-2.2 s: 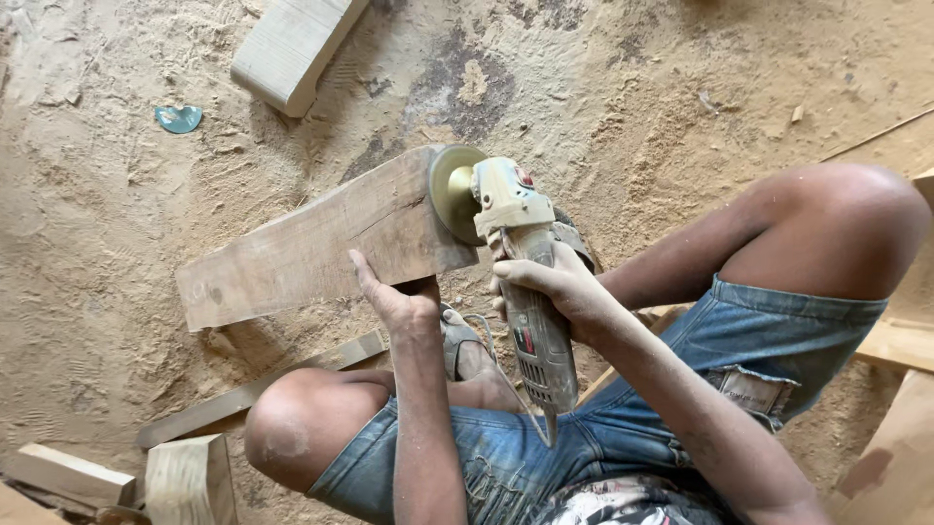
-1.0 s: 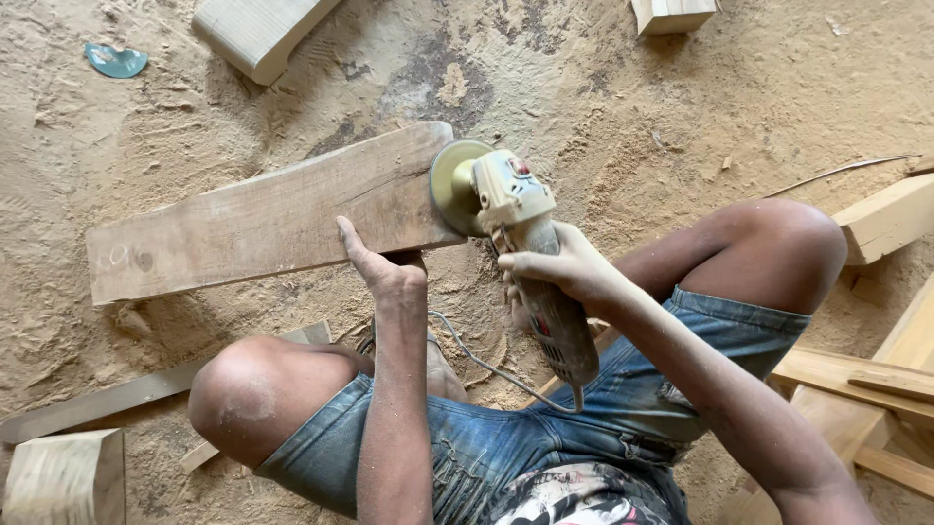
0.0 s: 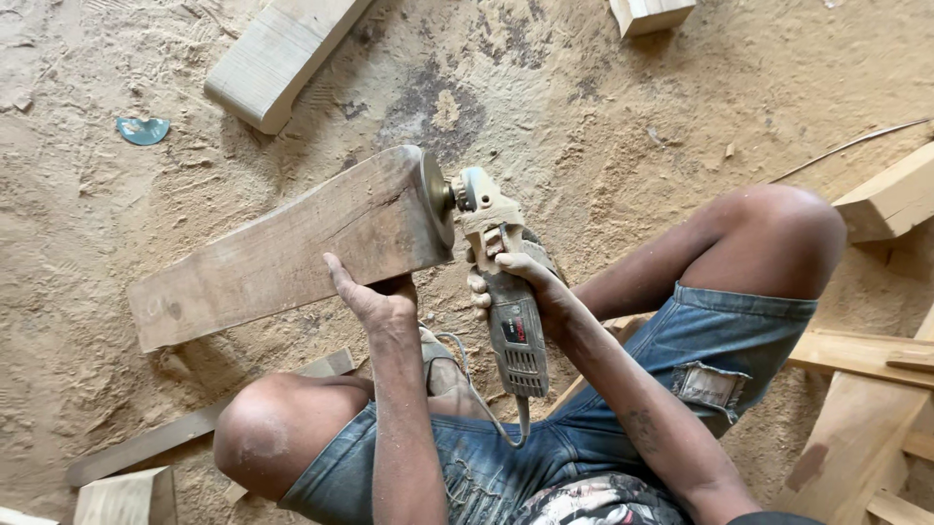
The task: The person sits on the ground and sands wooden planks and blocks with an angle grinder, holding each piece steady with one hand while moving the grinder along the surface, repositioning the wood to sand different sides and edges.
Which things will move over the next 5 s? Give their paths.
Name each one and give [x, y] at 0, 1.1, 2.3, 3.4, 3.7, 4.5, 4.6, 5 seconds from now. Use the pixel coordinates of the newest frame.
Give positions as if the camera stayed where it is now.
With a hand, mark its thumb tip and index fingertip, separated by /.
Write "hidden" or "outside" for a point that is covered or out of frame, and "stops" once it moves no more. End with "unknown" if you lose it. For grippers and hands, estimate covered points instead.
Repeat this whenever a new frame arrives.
broad wooden plank with chalk marks: [296, 251] [306, 265] [294, 259] [280, 260] [275, 262] [296, 271] [299, 269] [309, 275]
angle grinder: [501, 270] [486, 264] [508, 257] [539, 274] [517, 284] [504, 279] [508, 276] [501, 280]
left hand: [320, 256]/[346, 233] [319, 277]/[347, 254] [337, 255]/[360, 238] [329, 259]/[354, 240] [325, 260]/[353, 240] [289, 300]/[321, 269] [291, 301]/[323, 270] [296, 308]/[330, 280]
right hand: [502, 257]/[474, 259] [466, 255]/[462, 260] [479, 263]/[485, 250] [525, 291]/[520, 280] [506, 302]/[497, 288] [498, 280]/[487, 275] [504, 279]/[489, 273] [487, 289]/[476, 282]

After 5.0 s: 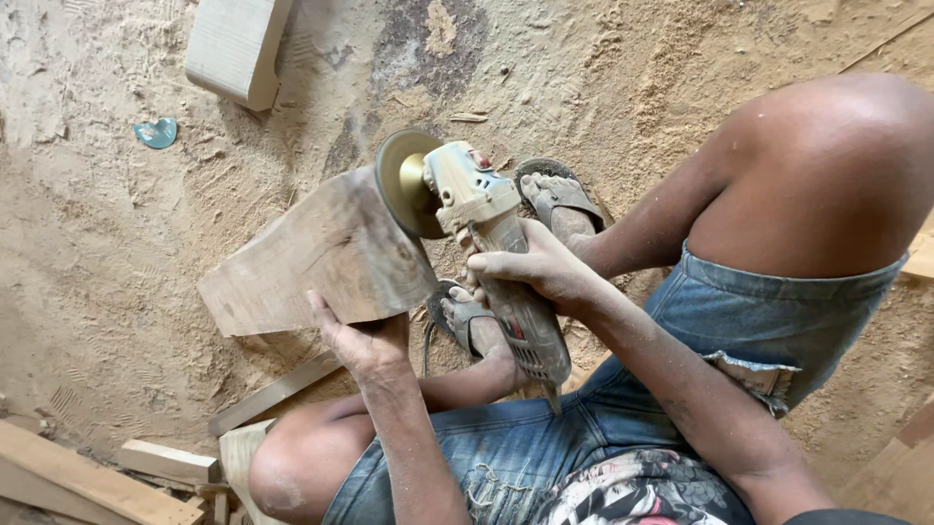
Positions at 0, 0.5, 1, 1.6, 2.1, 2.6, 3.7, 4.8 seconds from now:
broad wooden plank with chalk marks: [317, 260] [312, 260] [319, 262] [319, 265] [314, 265] [309, 244] [304, 217] [292, 242]
angle grinder: [496, 248] [501, 243] [486, 246] [491, 232] [502, 233] [505, 244] [512, 250] [531, 258]
left hand: [310, 297]/[341, 258] [298, 298]/[328, 259] [306, 298]/[335, 262] [307, 303]/[335, 267] [299, 303]/[327, 269] [293, 286]/[322, 253] [293, 255]/[321, 219] [315, 249]/[339, 216]
right hand: [478, 264]/[472, 251] [483, 252]/[482, 245] [472, 259]/[462, 245] [480, 242]/[471, 238] [488, 235]/[478, 232] [494, 250]/[483, 244] [500, 249]/[492, 243] [519, 259]/[517, 252]

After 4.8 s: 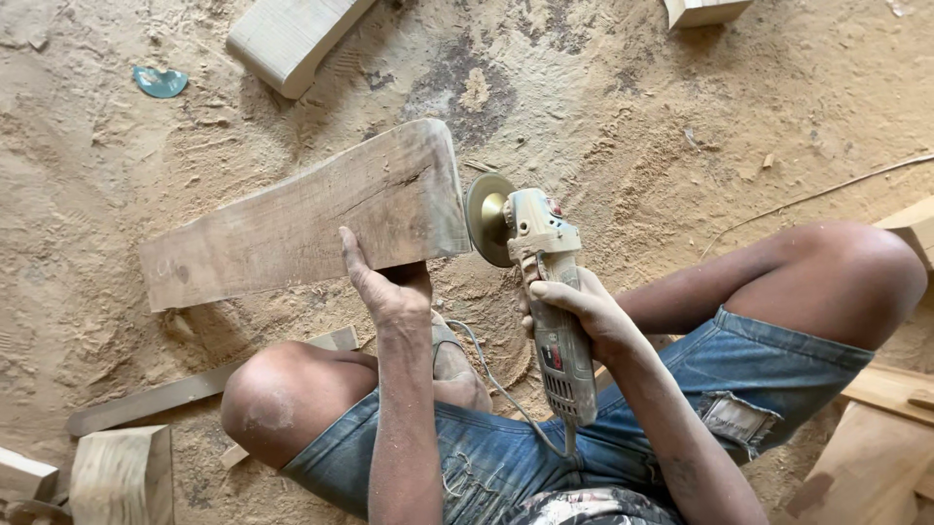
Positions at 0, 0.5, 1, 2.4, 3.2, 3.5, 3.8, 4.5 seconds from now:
broad wooden plank with chalk marks: [314, 222] [320, 227] [327, 222] [315, 221] [304, 281] [278, 345] [219, 336] [402, 122]
angle grinder: [549, 289] [529, 274] [537, 273] [544, 260] [608, 251] [634, 258] [666, 252] [678, 245]
left hand: [342, 233]/[363, 213] [343, 233]/[366, 216] [341, 234]/[363, 213] [346, 230]/[367, 212] [341, 299]/[341, 289] [282, 359]/[261, 380] [217, 372]/[140, 357] [292, 77]/[282, 72]
right hand: [542, 286]/[533, 283] [513, 270]/[505, 263] [542, 254]/[512, 253] [528, 260]/[521, 254] [615, 248]/[587, 237] [640, 256]/[602, 228] [671, 264]/[628, 228] [670, 262]/[635, 254]

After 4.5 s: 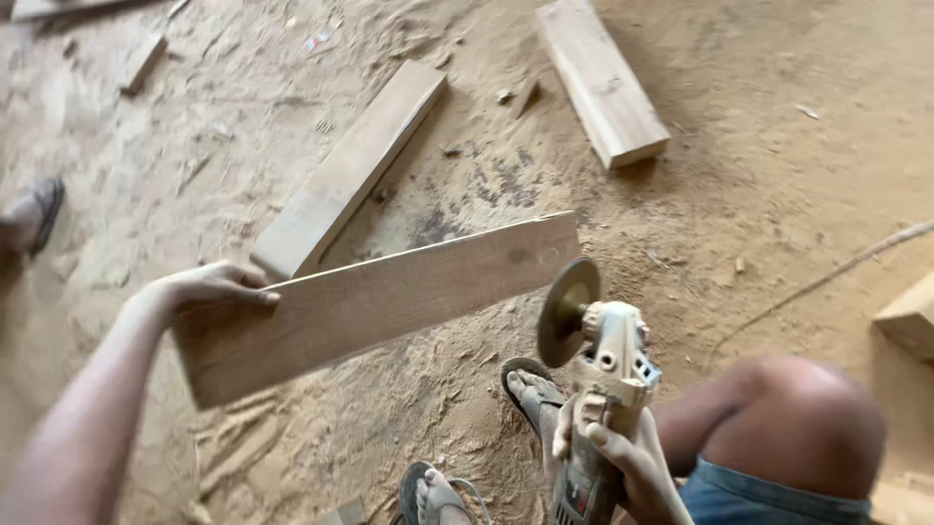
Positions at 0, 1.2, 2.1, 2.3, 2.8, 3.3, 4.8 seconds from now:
broad wooden plank with chalk marks: [376, 306] [405, 311] [413, 354] [405, 350] [385, 325] stops
angle grinder: [604, 405] [467, 323] [437, 320] [445, 305] [450, 332] [404, 364] [455, 321]
left hand: [280, 296]/[278, 288] [388, 315]/[357, 269] [418, 353]/[440, 346] [414, 341]/[432, 334] [440, 337]/[458, 337] [463, 394]/[447, 376] [499, 335]/[478, 342]
right hand: [593, 428]/[572, 416] [448, 325]/[456, 318] [419, 323]/[427, 315] [427, 311]/[435, 302] [427, 332]/[434, 324] [376, 392]/[388, 359] [439, 341]/[447, 317]

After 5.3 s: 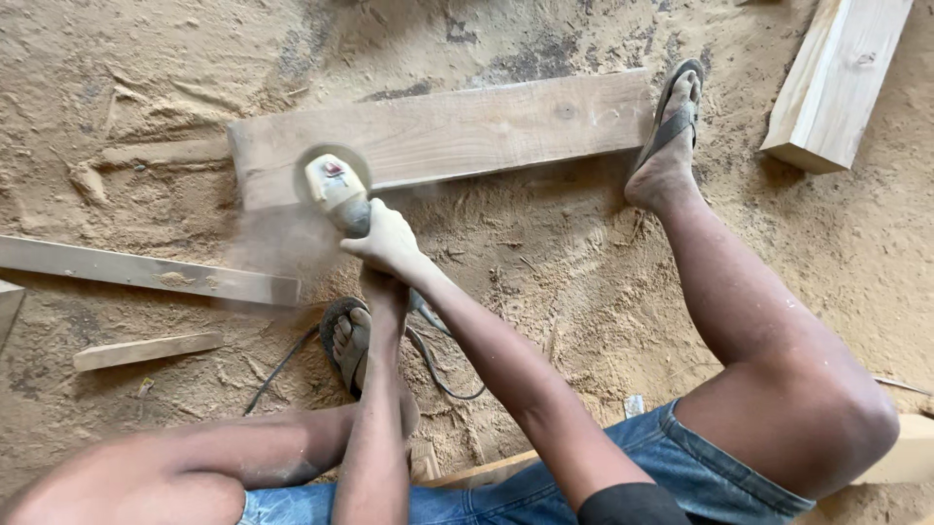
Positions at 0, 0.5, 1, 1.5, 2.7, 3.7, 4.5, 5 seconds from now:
angle grinder: [355, 217] [506, 207] [370, 201] [331, 184] [289, 160] [397, 171] [380, 204] [460, 197]
left hand: [393, 244]/[388, 233] [539, 250]/[529, 251] [419, 232]/[406, 238] [386, 197]/[368, 184] [352, 182]/[339, 183] [437, 204]/[427, 210] [414, 221]/[398, 217] [489, 230]/[481, 240]
right hand: [329, 239]/[358, 206] [482, 222]/[497, 210] [342, 224]/[360, 197] [299, 204]/[319, 171] [246, 177]/[273, 155] [364, 197]/[396, 161] [353, 236]/[374, 195] [424, 218]/[438, 192]

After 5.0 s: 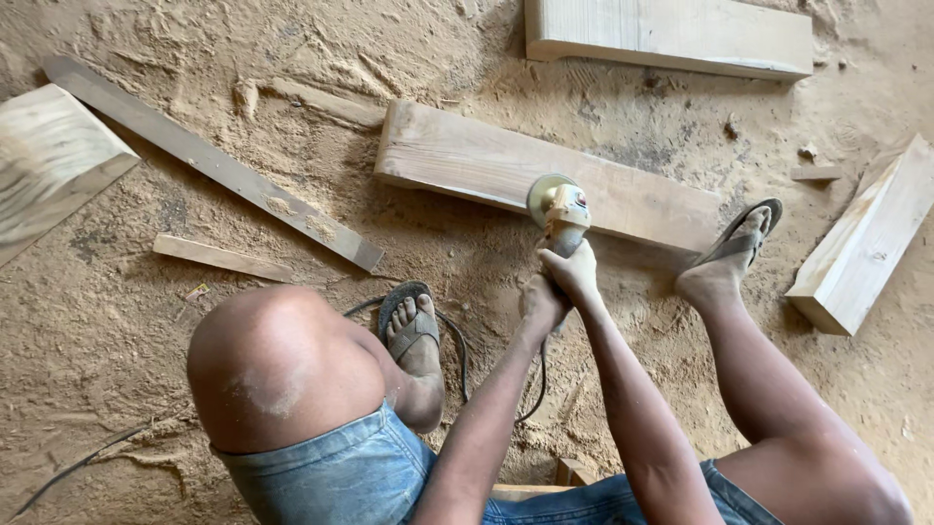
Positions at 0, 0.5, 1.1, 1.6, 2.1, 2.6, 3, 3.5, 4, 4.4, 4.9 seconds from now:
angle grinder: [562, 239] [456, 198] [619, 236] [492, 194] [577, 204] [691, 238] [634, 238] [542, 227] [647, 263] [607, 274] [515, 254]
left hand: [574, 276]/[560, 282] [488, 223]/[476, 220] [628, 275]/[619, 278] [513, 219]/[503, 219] [588, 225]/[585, 226] [696, 283]/[667, 278] [643, 280]/[628, 286] [554, 254]/[551, 246] [646, 314]/[633, 314] [605, 320]/[586, 309] [525, 277]/[523, 265]
right hand: [532, 244]/[544, 229] [433, 209]/[471, 180] [596, 237]/[618, 230] [468, 199]/[507, 168] [558, 210]/[589, 197] [668, 231]/[677, 232] [616, 243]/[636, 240] [531, 238]/[563, 217] [627, 263]/[651, 260] [584, 281]/[617, 257] [505, 280]/[534, 236]

